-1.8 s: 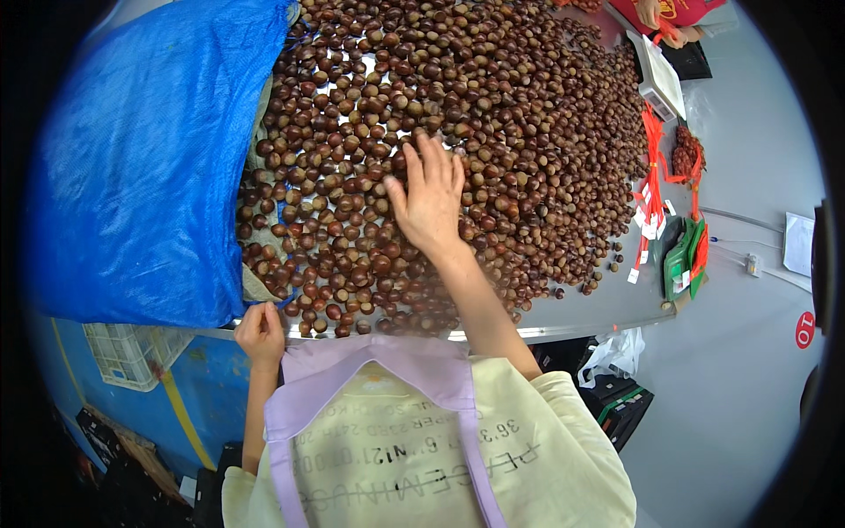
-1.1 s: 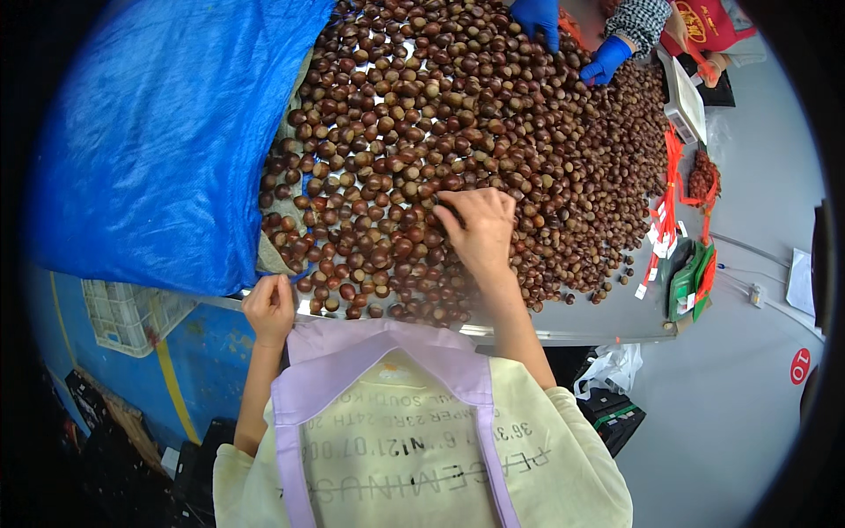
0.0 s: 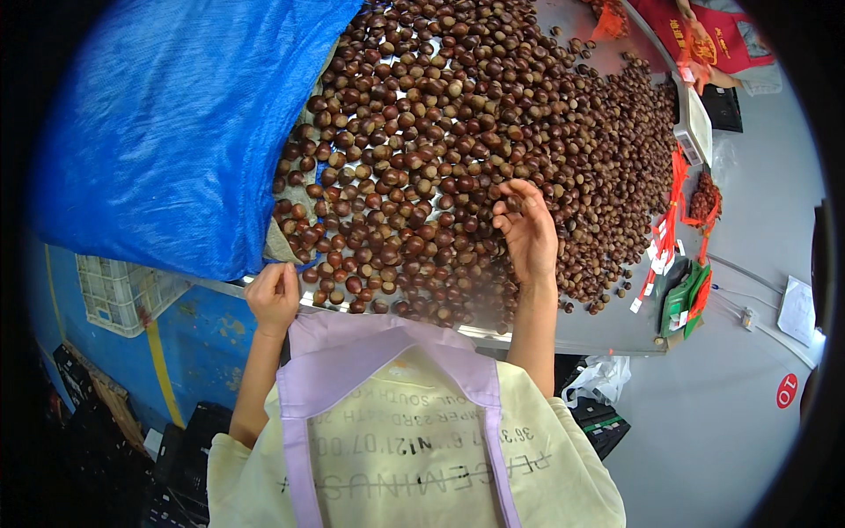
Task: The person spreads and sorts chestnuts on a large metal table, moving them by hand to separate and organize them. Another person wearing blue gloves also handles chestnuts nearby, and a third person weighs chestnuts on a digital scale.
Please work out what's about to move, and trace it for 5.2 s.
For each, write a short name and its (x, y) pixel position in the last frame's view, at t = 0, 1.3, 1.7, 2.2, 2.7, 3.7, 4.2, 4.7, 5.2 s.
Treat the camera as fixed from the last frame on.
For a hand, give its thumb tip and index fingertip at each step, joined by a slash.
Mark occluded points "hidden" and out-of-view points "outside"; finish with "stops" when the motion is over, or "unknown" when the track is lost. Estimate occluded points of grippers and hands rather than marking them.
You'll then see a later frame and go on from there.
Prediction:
reddish-brown chestnut: (514, 203) (446, 200) (432, 193) hidden hidden hidden hidden hidden hidden
pile of loose chestnuts: (469, 165) (469, 165) (469, 165) (469, 165) (493, 160) (485, 159) (508, 178) (522, 174) (536, 184)
right hand: (530, 197)/(516, 183) (497, 191)/(446, 178) (468, 202)/(443, 179) (460, 228)/(473, 196) (497, 206)/(512, 178) (578, 191)/(594, 174) (590, 303)/(596, 293) (605, 306)/(613, 298) (612, 267)/(621, 260)

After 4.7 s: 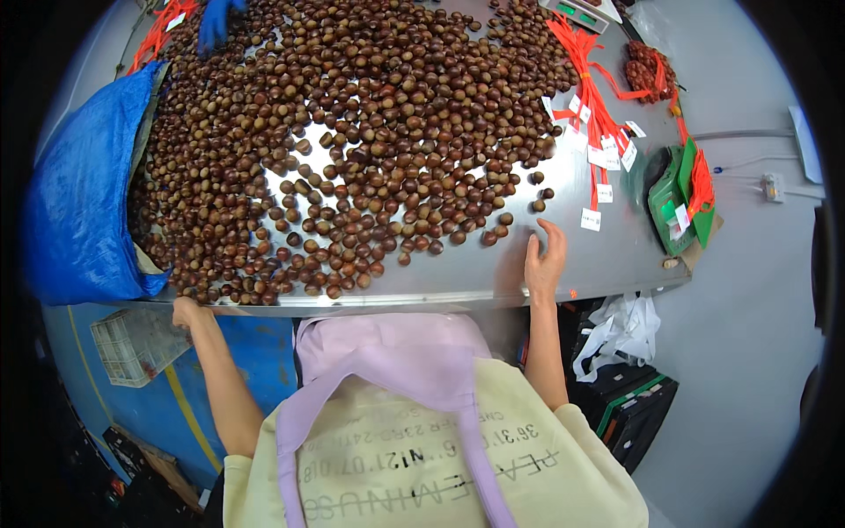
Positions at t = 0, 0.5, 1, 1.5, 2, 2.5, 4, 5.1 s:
pile of loose chestnuts: (343, 132) (372, 135) (376, 138) (376, 117) (378, 111) (378, 111) (370, 122) (355, 151)
left hand: (183, 291)/(191, 287) (179, 287)/(188, 299) (177, 299)/(189, 305) (177, 294)/(189, 305) (177, 306)/(187, 309) (179, 300)/(188, 305) (175, 303)/(185, 307) (184, 306)/(185, 324)
right hand: (539, 240)/(545, 225) (523, 185)/(541, 175) (489, 166)/(508, 149) (540, 134)/(554, 122) (575, 139)/(578, 138) (589, 131)/(594, 111) (347, 155)/(355, 132) (433, 40)/(438, 31)

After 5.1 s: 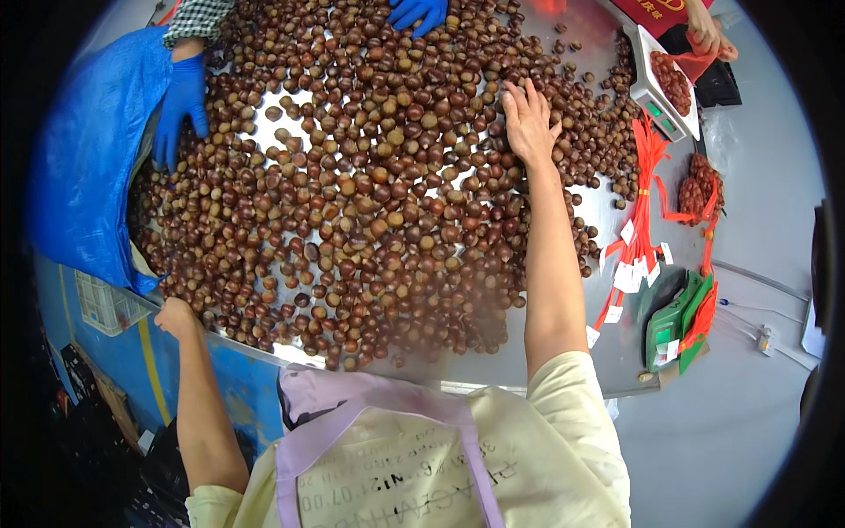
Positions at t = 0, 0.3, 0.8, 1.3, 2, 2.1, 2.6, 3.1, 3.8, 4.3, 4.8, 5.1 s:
pile of loose chestnuts: (376, 185) (376, 190) (389, 177) (396, 169) (383, 161) (374, 151) (370, 142) (365, 151) (347, 151) (351, 144) (341, 139) (357, 141)
left hand: (166, 302)/(165, 317) (164, 300)/(165, 315) (164, 286)/(164, 311) (162, 285)/(162, 310) (170, 298)/(169, 309) (172, 301)/(172, 311) (174, 303)/(175, 312) (174, 301)/(176, 312) (176, 290)/(178, 303) (182, 282)/(185, 296) (214, 276)/(184, 246) (253, 253)/(226, 203)
right hand: (502, 96)/(508, 83) (493, 137)/(505, 111) (482, 200)/(508, 170) (481, 261)/(492, 233) (484, 290)/(508, 268) (478, 273)/(503, 250) (326, 233)/(331, 192) (427, 132)/(438, 107) (469, 314)/(476, 297) (487, 344)/(498, 331) (503, 354)/(512, 346) (487, 356)/(493, 348)

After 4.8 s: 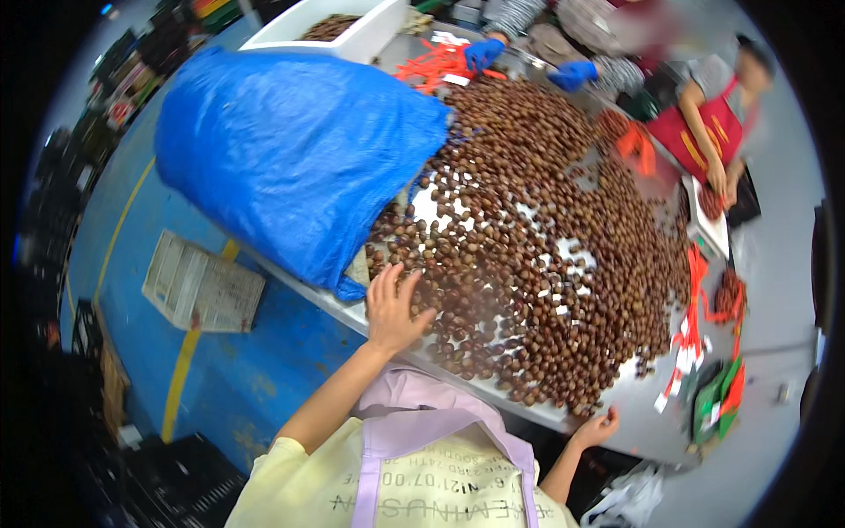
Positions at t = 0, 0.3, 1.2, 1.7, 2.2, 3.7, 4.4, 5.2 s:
dull tan chestnut: hidden hidden (531, 164) (515, 170) (383, 20) hidden hidden hidden
left hand: (426, 310)/(413, 275) (462, 304)/(458, 258) (534, 175)/(536, 164) (512, 168)/(520, 162) (369, 29)/(388, 36) (537, 224)/(547, 204) (537, 224)/(547, 192) (520, 233)/(519, 199)
right hand: (604, 416)/(610, 410) (592, 419)/(596, 413) (584, 436)/(585, 434) (587, 437)/(589, 434) (591, 428)/(591, 423) (584, 438)/(586, 437) stops

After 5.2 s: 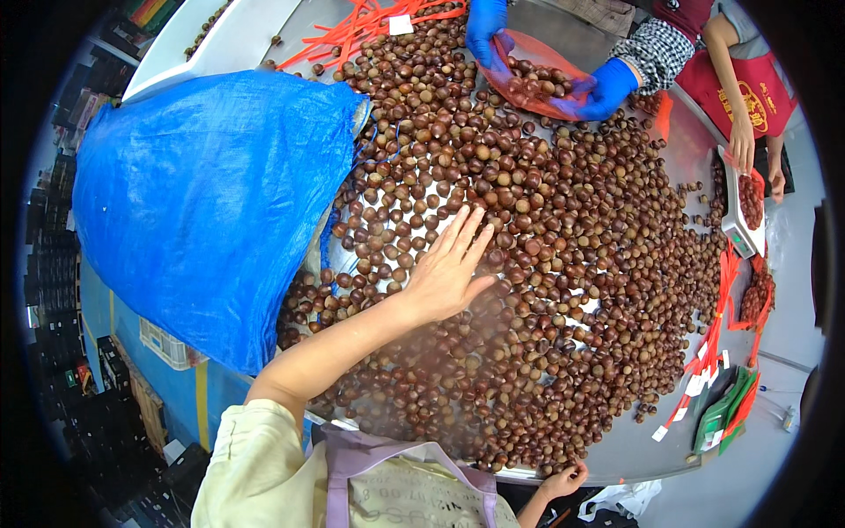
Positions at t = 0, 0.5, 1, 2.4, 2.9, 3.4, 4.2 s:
dark brown chestnut: hidden hidden hidden (559, 198) (516, 278) hidden hidden
pile of loose chestnuts: (502, 257) (503, 276) (509, 278) (504, 270) (504, 270) (504, 270) (512, 267)
left hand: (490, 278)/(489, 225) (512, 302)/(529, 262) (508, 296)/(530, 261) (559, 210)/(566, 187) (511, 265)/(528, 270) (181, 28)/(196, 33) (511, 238)/(518, 186)

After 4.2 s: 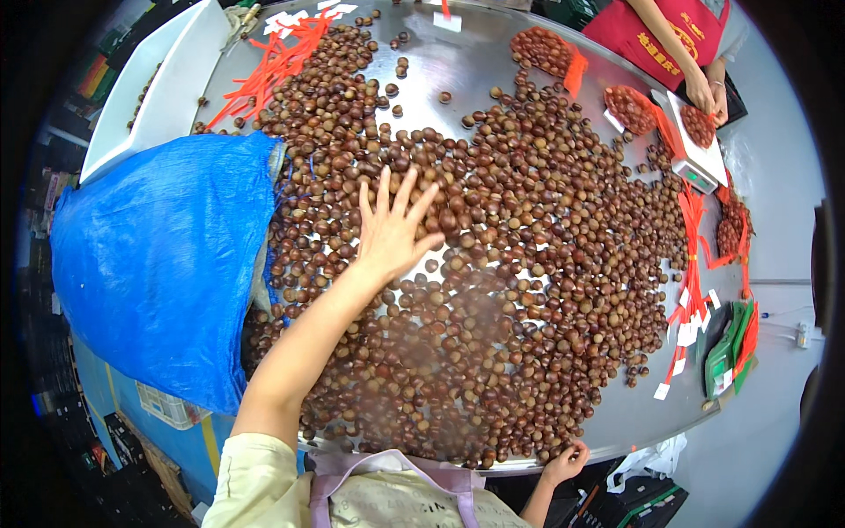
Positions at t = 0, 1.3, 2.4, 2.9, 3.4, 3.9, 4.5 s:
left hand: (440, 236)/(434, 185) (392, 381)/(354, 346) (430, 384)/(399, 345) (326, 418)/(323, 414) (327, 413)/(329, 421) stops
right hand: (574, 445)/(573, 445) (564, 434)/(563, 429) (528, 350)/(555, 320) (592, 345)/(620, 323) (549, 277)/(575, 252) (626, 261)/(644, 246) (550, 221)/(563, 199)

